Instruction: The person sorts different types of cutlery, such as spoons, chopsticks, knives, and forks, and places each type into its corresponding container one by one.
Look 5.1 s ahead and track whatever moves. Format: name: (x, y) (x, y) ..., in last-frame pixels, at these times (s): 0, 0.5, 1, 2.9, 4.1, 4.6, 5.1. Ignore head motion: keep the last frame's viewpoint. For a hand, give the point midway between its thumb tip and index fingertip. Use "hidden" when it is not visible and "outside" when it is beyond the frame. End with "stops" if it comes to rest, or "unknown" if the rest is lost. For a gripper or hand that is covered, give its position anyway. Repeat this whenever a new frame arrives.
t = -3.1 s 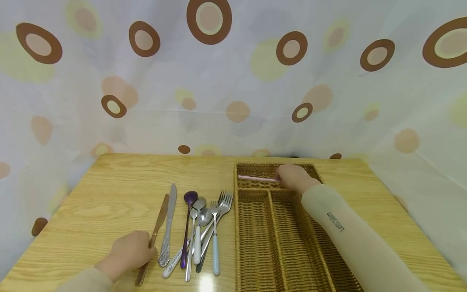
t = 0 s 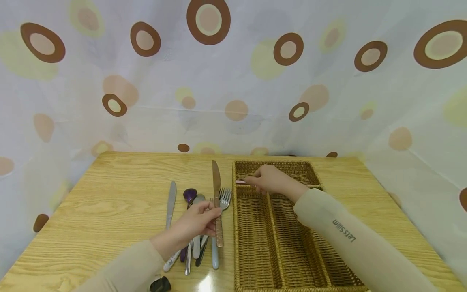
copper table knife: hidden (251, 199) (284, 202) (323, 250) (329, 259) stops
ornate silver table knife: (169, 217) (169, 217) (169, 217) (167, 218) (168, 208) (182, 204) (204, 207)

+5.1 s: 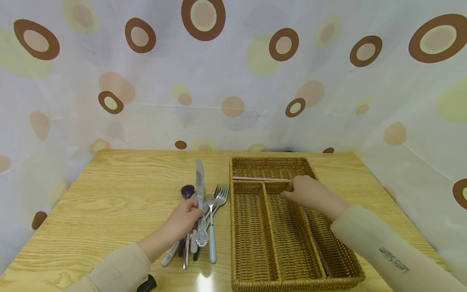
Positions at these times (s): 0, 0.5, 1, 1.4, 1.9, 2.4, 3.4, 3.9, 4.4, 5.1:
ornate silver table knife: (201, 203) (215, 199) (225, 198) (241, 197) (248, 196) (268, 200) (320, 220) (317, 230) (312, 233) (310, 229)
long purple spoon: (187, 195) (187, 195) (187, 195) (187, 195) (187, 195) (187, 195) (187, 195) (185, 217) (185, 218) (180, 214)
left hand: (208, 209) (226, 206) (235, 207) (248, 206) (257, 209) (235, 206) (191, 222) (190, 224) (190, 224) (184, 220)
right hand: (291, 196) (276, 189) (261, 190) (252, 193) (255, 197) (273, 199) (321, 219) (319, 230) (316, 228) (316, 214)

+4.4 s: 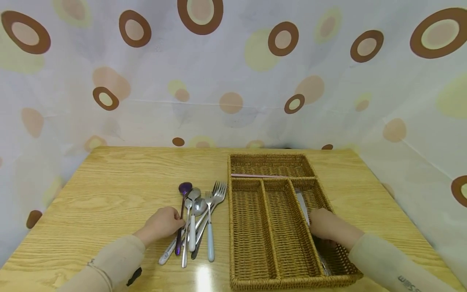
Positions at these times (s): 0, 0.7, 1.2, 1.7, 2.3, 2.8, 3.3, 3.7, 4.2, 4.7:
long purple spoon: (182, 217) (177, 214) (177, 212) (180, 206) (197, 204) (215, 204) (238, 205) (255, 204) (261, 208) (279, 217)
left hand: (188, 222) (181, 218) (185, 218) (190, 211) (207, 210) (224, 210) (247, 212) (263, 214) (264, 220) (216, 220)
right hand: (315, 225) (314, 212) (313, 212) (312, 210) (311, 199) (304, 195) (274, 189) (263, 191) (267, 195) (282, 202)

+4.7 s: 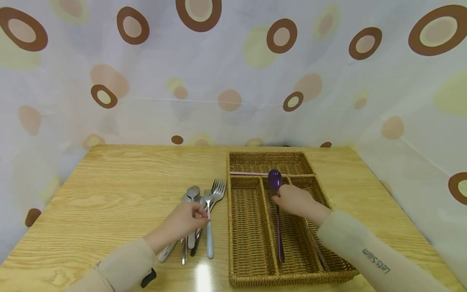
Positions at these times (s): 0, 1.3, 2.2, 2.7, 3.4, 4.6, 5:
long purple spoon: (278, 214) hidden (283, 231) stops
spoon with cow-print handle: (191, 235) (190, 216) (196, 205) (208, 207) (222, 207) (253, 206) (269, 209)
left hand: (215, 218) (199, 220) (209, 210) (221, 211) (236, 215) (255, 215) (217, 222)

